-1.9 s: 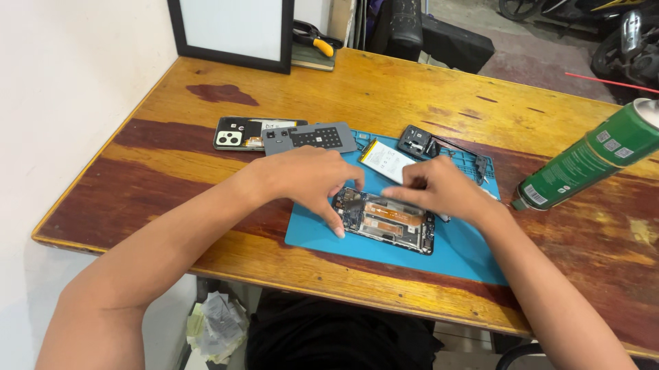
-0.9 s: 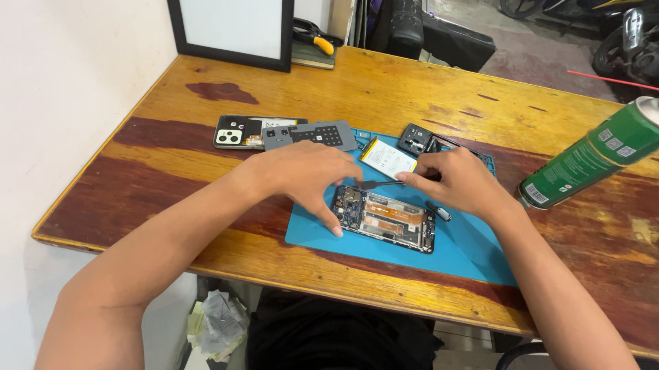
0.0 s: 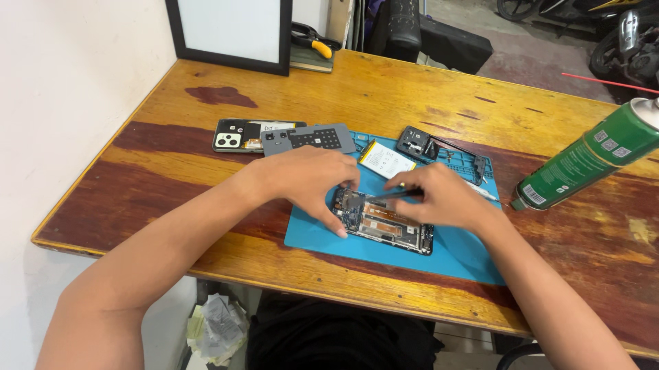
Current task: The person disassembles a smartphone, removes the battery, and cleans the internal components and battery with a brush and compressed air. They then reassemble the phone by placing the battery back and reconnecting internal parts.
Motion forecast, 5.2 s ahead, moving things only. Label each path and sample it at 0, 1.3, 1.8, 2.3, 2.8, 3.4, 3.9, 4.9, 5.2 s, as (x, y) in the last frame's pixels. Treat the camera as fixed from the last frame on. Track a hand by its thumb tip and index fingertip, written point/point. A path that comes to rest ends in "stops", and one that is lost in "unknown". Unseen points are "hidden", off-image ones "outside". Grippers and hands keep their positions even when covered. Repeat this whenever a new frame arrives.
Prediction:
black cleaning brush: (391, 196) (424, 204) (430, 198) (434, 187) (417, 183) (418, 198) (421, 223) (416, 195) (419, 200)
phone chassis with circuit board: (382, 222) (373, 215) (371, 213) (357, 210) (344, 212) (343, 215) (341, 216) (342, 212) (343, 211)
left hand: (340, 238)/(343, 190) (333, 234)/(330, 184) (335, 233)/(333, 184) (343, 233)/(353, 176) (353, 235)/(360, 189) (349, 241)/(349, 190) stops
right hand: (389, 207)/(385, 190) (418, 197)/(463, 201) (430, 188)/(460, 188) (438, 175)/(458, 181) (421, 172)/(437, 178) (421, 190)/(440, 194) (423, 211)/(449, 212) (423, 185)/(440, 187) (423, 190)/(441, 194)

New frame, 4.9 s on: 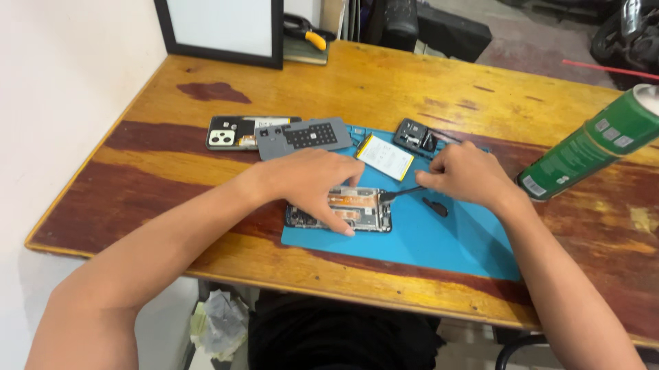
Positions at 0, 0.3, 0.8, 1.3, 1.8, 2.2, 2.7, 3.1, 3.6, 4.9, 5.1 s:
black cleaning brush: (414, 189) (418, 195) (422, 181) (422, 174) (407, 209) (411, 189) (413, 185) (412, 185) (413, 182) (422, 177) (412, 189)
right hand: (421, 179)/(439, 181) (421, 185)/(439, 188) (432, 168)/(449, 167) (434, 156)/(445, 164) (414, 191)/(438, 191) (420, 174)/(439, 176) (421, 168)/(443, 176) (420, 168)/(442, 177) (420, 166)/(439, 174) (428, 161)/(446, 164) (422, 175)/(436, 175)

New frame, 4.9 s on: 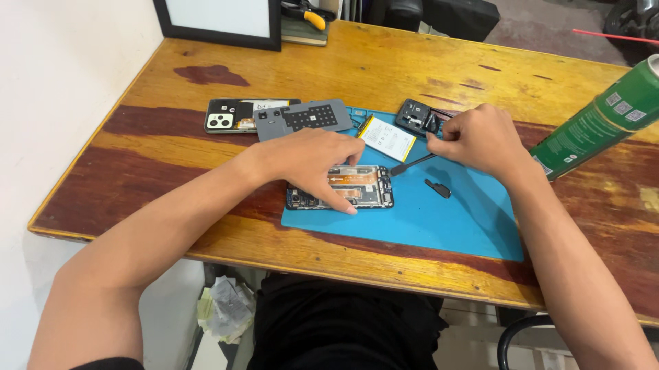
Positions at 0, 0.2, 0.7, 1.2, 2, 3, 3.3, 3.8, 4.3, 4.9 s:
black cleaning brush: (425, 158) (415, 170) (425, 154) (424, 130) (401, 151) (405, 153) (403, 153) (394, 164) (397, 153) (398, 143)
phone chassis with circuit board: (340, 187) (342, 187) (343, 190) (361, 186) (360, 181) (368, 180) (365, 177) (368, 163) (367, 153) (356, 140)
left hand: (348, 214)/(341, 165) (348, 215)/(342, 165) (351, 217)/(352, 169) (360, 214)/(378, 162) (349, 209)/(364, 152) (343, 203)/(357, 149) (340, 195)/(351, 147) (345, 183)/(361, 129) (343, 178)/(358, 113) (348, 131)/(343, 115)
right hand: (432, 141)/(450, 144) (425, 155)/(440, 155) (436, 136)/(448, 137) (416, 136)/(429, 143) (383, 180)/(398, 174) (392, 161)/(406, 177) (388, 172)/(402, 172) (392, 199)/(399, 146) (396, 188)/(401, 138) (372, 172)/(399, 133)

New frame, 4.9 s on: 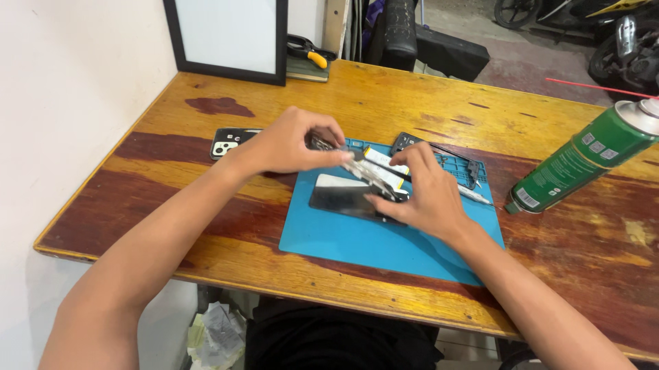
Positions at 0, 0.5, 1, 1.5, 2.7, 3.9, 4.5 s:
black cleaning brush: (395, 172) (394, 173) (426, 158) (377, 196) (369, 217) (391, 149) (387, 154)
phone chassis with circuit board: (355, 168) (358, 163) (349, 120) (313, 72) (337, 145) (380, 168) (380, 168)
phone display panel with orange flex cable: (353, 199) (353, 199) (353, 199) (358, 208) (372, 206) (341, 174) (341, 176)
left hand: (349, 160)/(344, 144) (348, 124)/(323, 158) (316, 87)/(321, 105) (272, 59)/(278, 83) (317, 123)/(305, 146) (308, 123)/(369, 143) (317, 116)/(377, 146)
right hand: (371, 198)/(396, 162) (380, 183)/(395, 174) (430, 148)/(404, 171) (369, 233)/(375, 184) (392, 225)/(381, 202) (395, 151)/(391, 172) (389, 159)/(404, 172)

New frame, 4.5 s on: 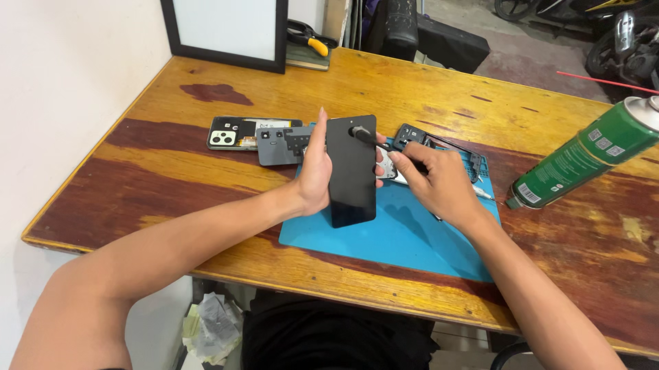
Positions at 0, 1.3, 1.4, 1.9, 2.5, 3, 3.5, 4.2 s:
black cleaning brush: (391, 149) (432, 135) (430, 138) (427, 137) (407, 175) (434, 162) (438, 171) (428, 167)
phone display panel with orange flex cable: (352, 171) (379, 170) (374, 171) (362, 165) (350, 161) (351, 170) (351, 168) (355, 175)
left hand: (321, 108)/(381, 140) (370, 138)/(369, 141) (372, 135)/(373, 135) (363, 130)/(368, 131) (346, 114)/(362, 121) (375, 153)/(371, 137) (374, 154)/(372, 138) (377, 168)/(374, 143)
right hand: (393, 154)/(407, 168) (435, 138)/(438, 166) (433, 140)/(437, 167) (427, 143)/(433, 171) (404, 180)/(418, 190) (435, 174)/(442, 166) (466, 202)/(469, 176) (451, 197)/(463, 184)

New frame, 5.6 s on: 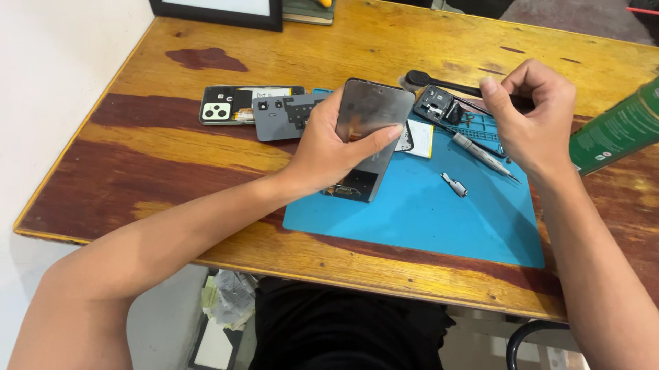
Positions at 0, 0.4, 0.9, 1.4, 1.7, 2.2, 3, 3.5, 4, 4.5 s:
black cleaning brush: (468, 89) (467, 95) (447, 105) (433, 102) (415, 120) (404, 140) (440, 108) (413, 161) (400, 170) (404, 141)
phone display panel with orange flex cable: (366, 140) (372, 144) (375, 142) (371, 146) (370, 140) (369, 138) (353, 129) (352, 128) (351, 129) (346, 133)
left hand: (394, 134)/(391, 98) (398, 142)/(398, 109) (399, 138)/(402, 82) (382, 116)/(391, 52) (310, 68)/(393, 53) (307, 54)/(395, 53) (303, 57)/(374, 50) (309, 56)/(380, 56) (309, 57)/(379, 59) (312, 58)/(373, 66)
right hand: (486, 82)/(503, 107) (482, 89)/(503, 112) (466, 101)/(492, 120) (449, 102)/(476, 124) (429, 119)/(468, 130) (414, 145)/(454, 138) (450, 107)/(491, 117) (421, 168)/(458, 148) (401, 176)/(433, 155) (411, 144)/(442, 136)

